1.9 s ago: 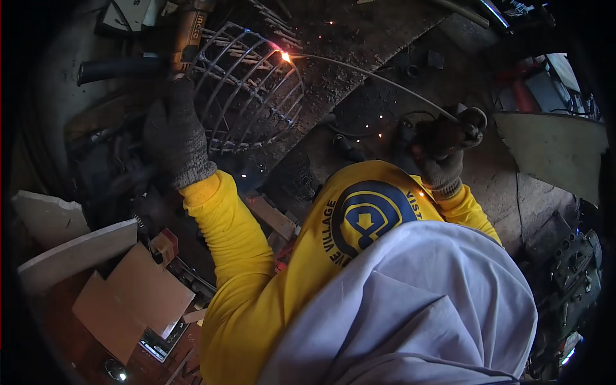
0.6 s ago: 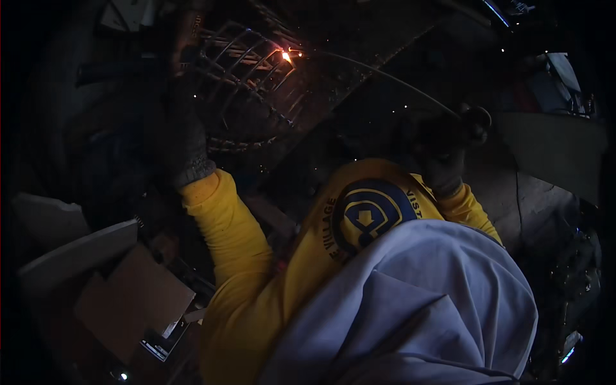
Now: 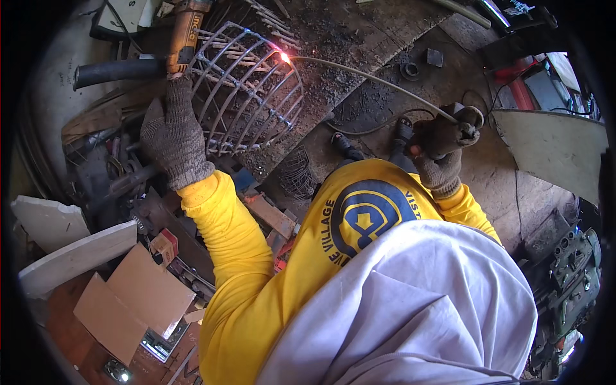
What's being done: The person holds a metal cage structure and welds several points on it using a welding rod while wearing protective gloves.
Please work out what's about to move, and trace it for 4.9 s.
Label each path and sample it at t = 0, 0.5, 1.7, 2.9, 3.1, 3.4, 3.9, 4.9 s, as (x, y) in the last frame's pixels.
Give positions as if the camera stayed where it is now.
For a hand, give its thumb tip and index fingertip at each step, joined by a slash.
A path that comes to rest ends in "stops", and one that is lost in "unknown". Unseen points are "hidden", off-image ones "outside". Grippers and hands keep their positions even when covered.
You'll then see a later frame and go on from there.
dome-shaped metal wire cage: (245, 90) (243, 94) (251, 99) (254, 100) (255, 99) (258, 99) stops
left hand: (179, 76)/(176, 95) (184, 84)/(175, 97) (178, 78)/(180, 96) (203, 90)/(177, 86) (200, 93)/(179, 90) (197, 90)/(179, 86) (190, 80)/(189, 92) (192, 89)/(186, 84)

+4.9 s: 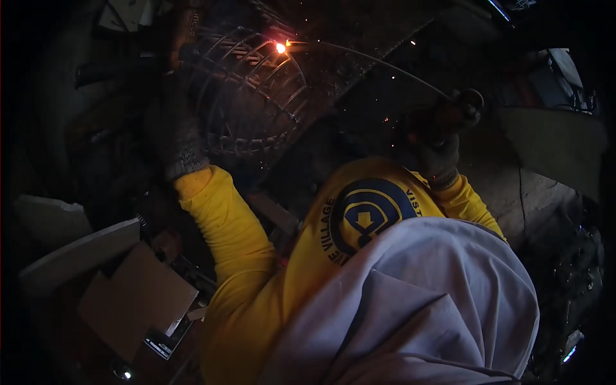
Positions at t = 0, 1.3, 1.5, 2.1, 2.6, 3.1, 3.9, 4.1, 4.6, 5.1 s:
dome-shaped metal wire cage: (247, 91) (242, 104) (241, 106) (240, 99) stops
electrode holder with welding rod: (450, 116) (461, 115) (461, 117) (458, 124) (451, 127) (450, 127) (457, 128) (456, 128) (450, 126) (461, 112)
left hand: (180, 84)/(175, 80) (162, 113)/(171, 116) (162, 119)/(169, 118) (163, 99)/(173, 107) (167, 94)/(171, 102) (167, 95)/(170, 103) (167, 98)/(170, 105) (165, 100)/(171, 109) (170, 99)/(172, 104) (175, 94)/(170, 94)
right hand: (409, 137)/(416, 115) (423, 134)/(428, 113) (422, 135)/(427, 115) (419, 145)/(424, 122) (413, 152)/(417, 125) (412, 151)/(415, 126) (415, 151)/(420, 125) (416, 151)/(421, 126) (415, 150)/(420, 125) (420, 139)/(424, 116)

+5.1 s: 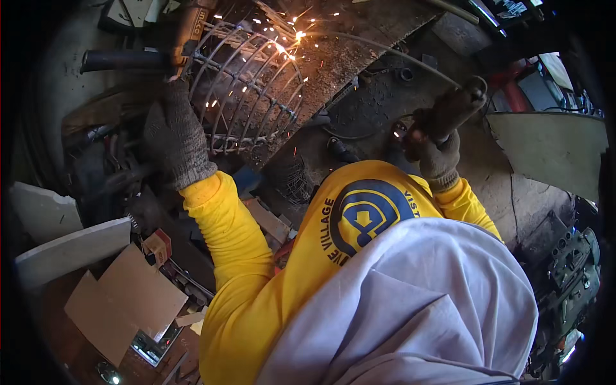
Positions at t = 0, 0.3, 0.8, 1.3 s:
dome-shaped metal wire cage: (245, 89) (251, 71) (265, 54) (264, 53)
electrode holder with welding rod: (453, 110) (467, 114) (465, 84) (458, 96)
left hand: (181, 80)/(174, 83) (178, 59)/(179, 66) (208, 38)/(197, 63) (221, 40)/(195, 67)
right hand: (415, 136)/(418, 115) (427, 131)/(433, 114) (434, 108)/(437, 90) (426, 118)/(430, 99)

